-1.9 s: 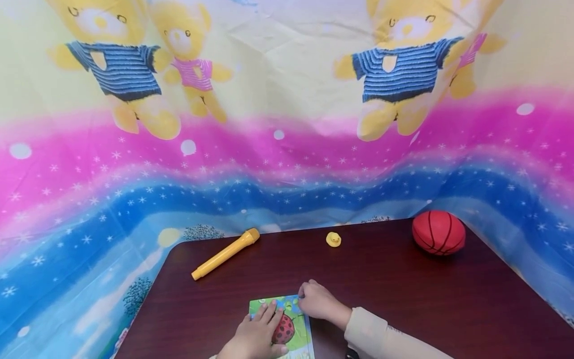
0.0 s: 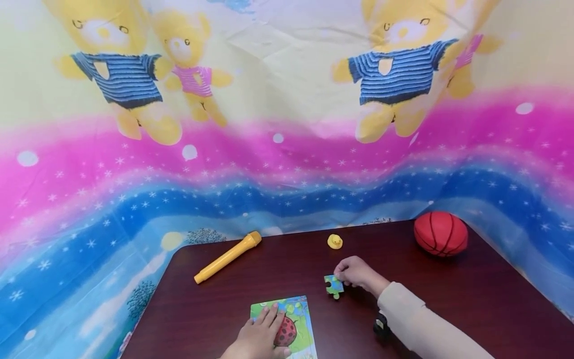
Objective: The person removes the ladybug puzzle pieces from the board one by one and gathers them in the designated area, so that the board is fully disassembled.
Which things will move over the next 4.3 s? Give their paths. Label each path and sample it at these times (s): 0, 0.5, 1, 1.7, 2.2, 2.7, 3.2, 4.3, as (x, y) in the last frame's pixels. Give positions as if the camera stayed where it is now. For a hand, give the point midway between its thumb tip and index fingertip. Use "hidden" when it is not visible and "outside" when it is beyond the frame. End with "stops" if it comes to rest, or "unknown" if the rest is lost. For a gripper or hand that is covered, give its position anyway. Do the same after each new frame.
blue-green corner puzzle piece: (334, 285) (385, 273) (420, 282) stops
right hand: (339, 276) (393, 267) (430, 273) (430, 269) (411, 270) (386, 275) (368, 278) (306, 310)

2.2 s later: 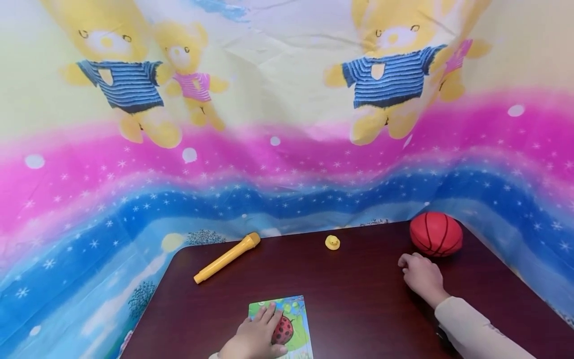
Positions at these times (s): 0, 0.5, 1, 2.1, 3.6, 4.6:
left hand: (288, 332) (276, 327) (274, 329) (279, 324) stops
right hand: (406, 269) (381, 275) (363, 277) (303, 309) (295, 306) (293, 303)

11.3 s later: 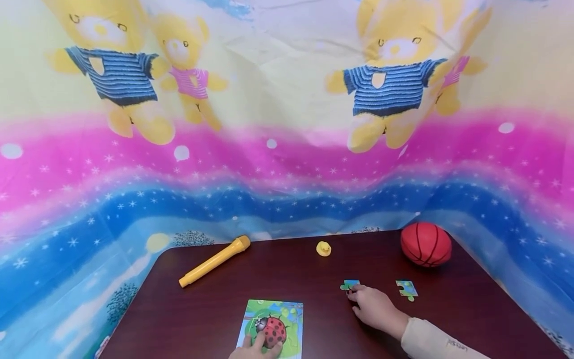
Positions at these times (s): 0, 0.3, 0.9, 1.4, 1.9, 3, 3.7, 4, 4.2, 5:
green corner puzzle piece: (257, 309) (257, 309) (257, 309) (257, 309) (257, 309) (250, 314) (250, 313) (250, 312) (264, 295) (311, 273)
right hand: (353, 307) (351, 300) (313, 279) (280, 298) (273, 322) (258, 322) (257, 308) (259, 309) (268, 293) (318, 270)

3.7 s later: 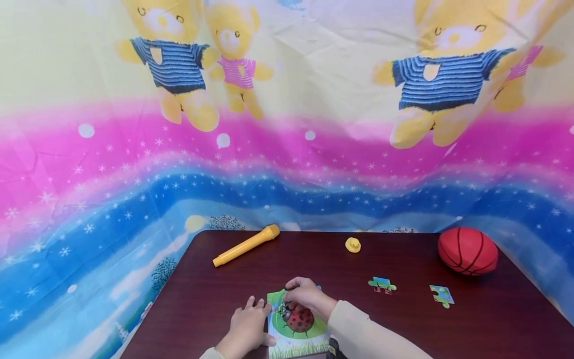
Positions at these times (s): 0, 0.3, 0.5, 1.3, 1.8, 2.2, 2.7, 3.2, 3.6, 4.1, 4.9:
green corner puzzle piece: (278, 300) (278, 299) (292, 285) (340, 269) (349, 275) (348, 278) stops
left hand: (276, 326) (276, 326) (277, 326) (277, 328) (277, 328) (277, 328) (277, 327) (277, 327) (291, 333) (301, 345) (312, 349)
right hand: (285, 296) (288, 298) (297, 283) (347, 267) (356, 272) (356, 276) (360, 279) (326, 303) (316, 330) (320, 333) (320, 321)

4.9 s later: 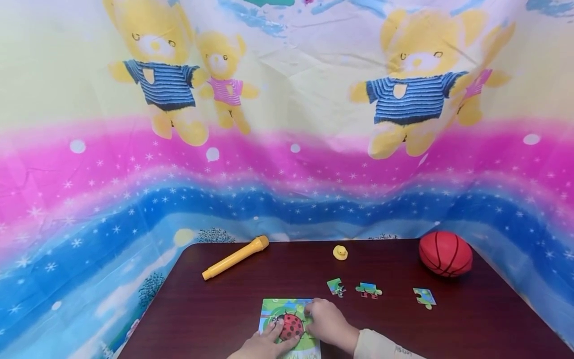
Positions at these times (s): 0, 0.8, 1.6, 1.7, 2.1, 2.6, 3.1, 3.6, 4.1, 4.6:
red and green puzzle piece: (303, 325) (304, 319) (405, 316) (416, 317) (433, 324) stops
right hand: (309, 326) (313, 312) (410, 306) (421, 307) (440, 315) (437, 318) (400, 301) (329, 287) (330, 293) (322, 292)

